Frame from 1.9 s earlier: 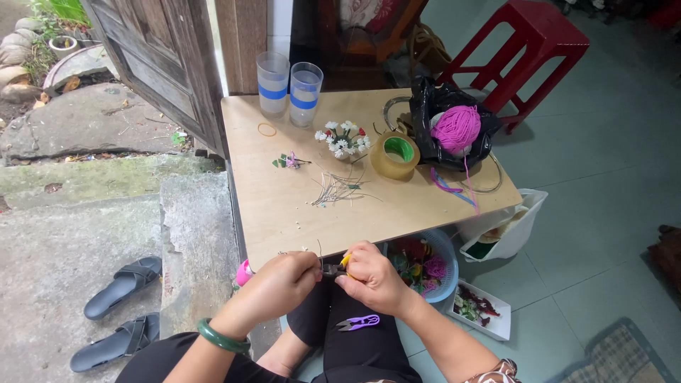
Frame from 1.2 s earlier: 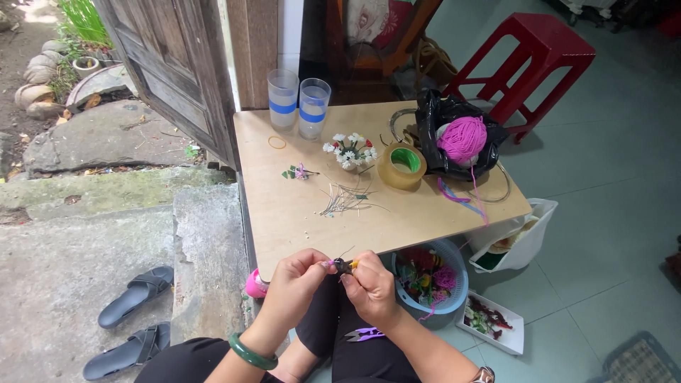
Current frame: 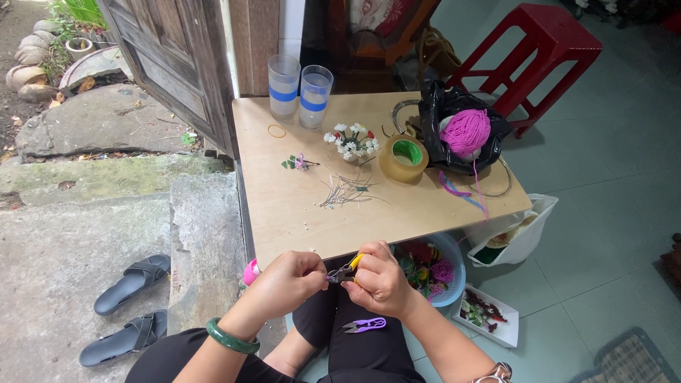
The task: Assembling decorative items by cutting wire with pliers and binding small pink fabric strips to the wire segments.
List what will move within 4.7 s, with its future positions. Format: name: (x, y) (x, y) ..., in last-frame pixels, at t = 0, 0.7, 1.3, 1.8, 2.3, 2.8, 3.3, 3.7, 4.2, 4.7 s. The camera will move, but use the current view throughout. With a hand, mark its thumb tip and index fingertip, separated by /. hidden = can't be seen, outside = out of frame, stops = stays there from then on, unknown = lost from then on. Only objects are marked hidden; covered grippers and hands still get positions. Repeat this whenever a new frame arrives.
pink yarn flower on wire stem: (326, 277) (325, 276) (329, 281) (328, 284) (328, 282) (324, 281) (326, 282) (326, 264) (326, 265) (332, 288)
left hand: (321, 280)/(320, 291) (318, 279)/(315, 288) (321, 285)/(319, 294) (324, 288)/(322, 297) (321, 285)/(318, 293) (318, 281)/(316, 292) (320, 284)/(317, 293) (321, 272)/(318, 275) (324, 280)/(316, 284) (325, 289)/(329, 301)
right hand: (344, 280)/(368, 285) (343, 279)/(366, 287) (346, 284)/(368, 288) (347, 287)/(367, 286) (347, 285)/(369, 288) (343, 284)/(365, 287) (343, 287)/(366, 289) (344, 275)/(365, 287) (344, 277)/(359, 292) (352, 288)/(375, 298)

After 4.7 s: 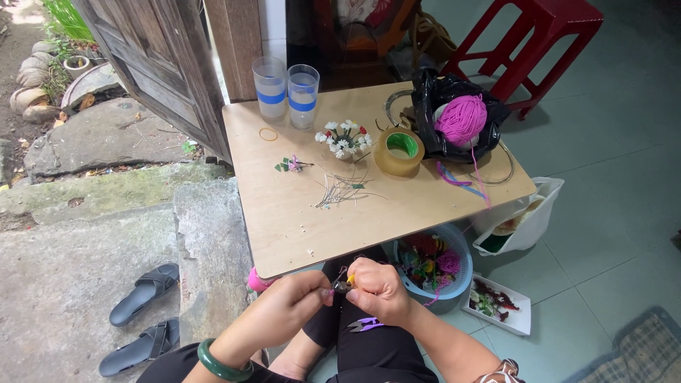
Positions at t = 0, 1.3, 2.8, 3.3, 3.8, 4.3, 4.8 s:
yellow-handled pliers: (347, 283) (335, 258) (335, 253) (324, 248) (324, 246) (325, 249) (336, 275)
pink yarn flower on wire stem: (330, 292) (314, 249) (301, 245) (299, 234) (301, 235) (301, 239) (311, 283)
left hand: (323, 293)/(327, 305) (332, 267)/(318, 247) (306, 255)/(304, 245) (305, 253)/(304, 230) (306, 251)/(306, 232) (308, 245)/(306, 240) (309, 282)/(307, 299)
right hand: (348, 291)/(373, 299) (337, 265)/(328, 282) (331, 267)/(342, 284) (321, 260)/(328, 282) (324, 257)/(325, 280) (327, 257)/(338, 280) (339, 290)/(359, 291)

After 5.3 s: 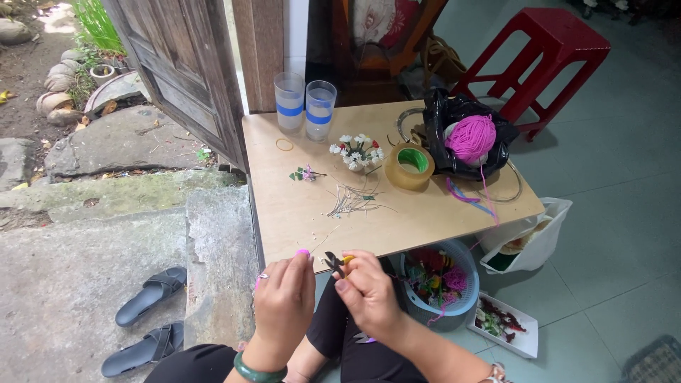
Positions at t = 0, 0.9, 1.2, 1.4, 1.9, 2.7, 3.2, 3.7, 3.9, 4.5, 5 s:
yellow-handled pliers: (339, 264) (331, 264) (329, 265) (331, 266) (334, 265) (341, 288) (336, 272) (332, 279) (331, 280) (339, 277) (402, 226)
pink yarn flower on wire stem: (303, 254) (307, 255) (307, 255) (309, 256) (311, 256) (324, 294) (316, 273) (316, 275) (316, 277) (323, 277) (299, 250)
left hand: (311, 263)/(308, 254) (314, 262)/(310, 255) (315, 263)/(311, 257) (316, 263)/(312, 256) (314, 264)/(316, 262) (324, 291)/(314, 306) (313, 274)/(309, 288) (313, 282)/(309, 293) (312, 283)/(305, 296) (323, 275)/(317, 291) (297, 251)/(293, 259)
right hand: (339, 280)/(337, 286) (331, 277)/(340, 296) (332, 278)/(334, 293) (334, 278)/(338, 297) (338, 276)/(341, 298) (349, 294)/(369, 308) (345, 280)/(334, 294) (338, 286)/(347, 305) (339, 288)/(352, 309) (347, 283)/(367, 301) (396, 234)/(406, 247)

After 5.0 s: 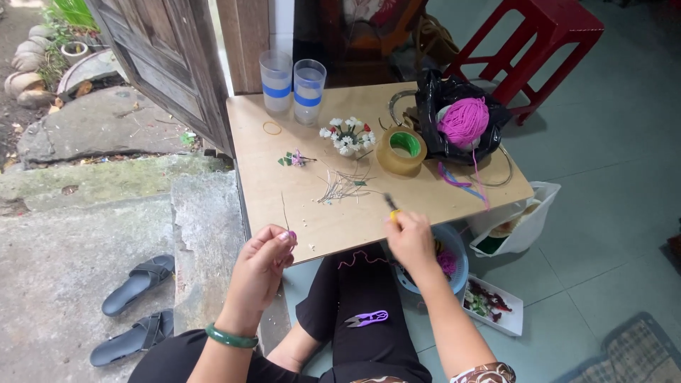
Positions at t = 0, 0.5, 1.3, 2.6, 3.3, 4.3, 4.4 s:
yellow-handled pliers: (394, 211) (409, 195) (416, 204) stops
pink yarn flower on wire stem: (289, 237) (287, 236) (286, 225) (310, 225) (308, 230) (297, 221) (297, 221)
left hand: (287, 238)/(284, 246) (280, 234)/(287, 240) (281, 226)/(290, 224) (303, 251)/(312, 223) (317, 245)/(314, 224) (292, 226)/(301, 225) (289, 220)/(301, 224)
right hand: (388, 219)/(398, 232) (401, 202)/(413, 206) (350, 232)/(354, 232) (308, 234)/(319, 235) (386, 205)/(398, 193) (362, 211)/(378, 187) (363, 213)/(381, 193)

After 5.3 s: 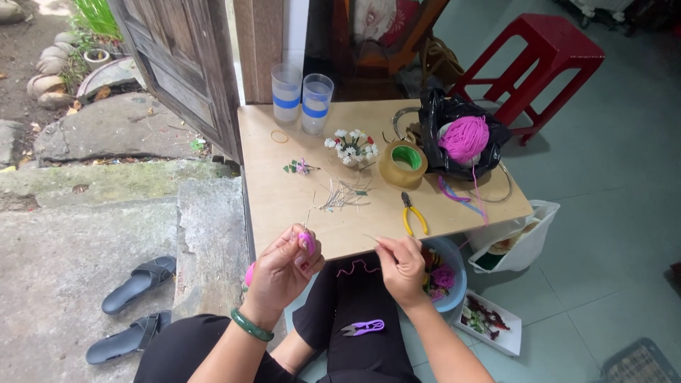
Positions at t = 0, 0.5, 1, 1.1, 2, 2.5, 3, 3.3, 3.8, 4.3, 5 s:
pink yarn flower on wire stem: (306, 242) (308, 249) (320, 256) (321, 255) (318, 242) (315, 241) (318, 243) (319, 243) (309, 241) (332, 236) (338, 258)
short thin wire piece: (370, 237) (328, 244) (330, 250) (329, 252) hidden hidden hidden hidden hidden hidden hidden
left hand: (296, 236)/(301, 247) (298, 241)/(302, 253) (311, 251)/(317, 263) (311, 249)/(319, 261) (309, 241)/(317, 247) (306, 241)/(311, 245) (308, 244)/(310, 244) (309, 243)/(311, 245) (299, 244)/(297, 245) (292, 253)/(279, 240) (322, 265)/(325, 266)
right hand: (377, 245)/(376, 241) (334, 250)/(330, 245) (337, 247)/(332, 253) (336, 246)/(331, 253) (317, 270)/(324, 248) (325, 255)/(317, 251) (329, 255)/(320, 252) (329, 251)/(325, 252) (321, 244)/(316, 248) (339, 239)/(333, 239) (337, 257)/(341, 266)

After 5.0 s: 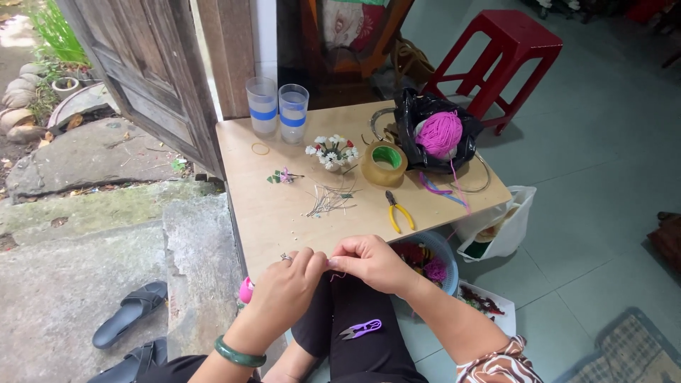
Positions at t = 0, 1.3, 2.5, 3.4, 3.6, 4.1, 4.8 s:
yellow-handled pliers: (397, 211) (396, 210) (321, 265) stops
pink yarn flower on wire stem: (328, 263) (305, 260) (303, 253) (314, 264) (311, 268) (312, 267) (311, 262)
left hand: (313, 271)/(316, 272) (303, 259)/(311, 269) (302, 262)/(302, 249) (308, 268)/(313, 272) (306, 269)/(315, 276) (307, 267)/(316, 277) (307, 264)/(314, 270)
right hand: (327, 262)/(332, 270) (398, 222)/(406, 216) (328, 272)/(328, 294) (329, 278)/(345, 289) (326, 281)/(346, 293) (327, 281)/(345, 293) (325, 277)/(339, 288)

